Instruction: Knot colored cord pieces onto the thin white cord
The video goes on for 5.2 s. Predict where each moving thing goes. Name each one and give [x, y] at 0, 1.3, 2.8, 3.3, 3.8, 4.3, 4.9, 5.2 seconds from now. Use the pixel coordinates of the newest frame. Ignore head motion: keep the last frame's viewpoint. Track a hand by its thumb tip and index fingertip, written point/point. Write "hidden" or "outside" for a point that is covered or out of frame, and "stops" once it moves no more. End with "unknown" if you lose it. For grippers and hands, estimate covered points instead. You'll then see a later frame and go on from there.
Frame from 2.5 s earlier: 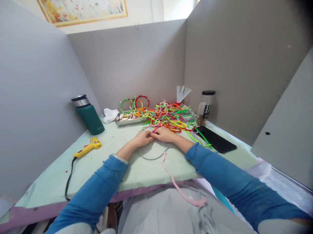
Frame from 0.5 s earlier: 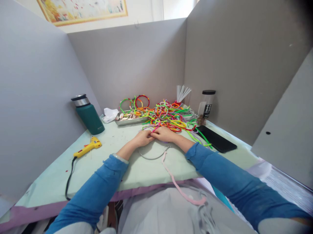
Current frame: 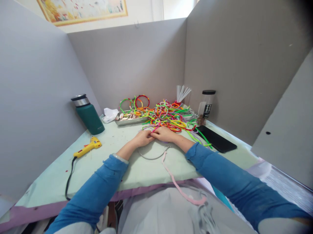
hot pink cord piece: [154, 130] [154, 130] [157, 137] stops
right hand: [151, 135]/[155, 138] [151, 134]/[155, 138] [153, 130]/[156, 136] stops

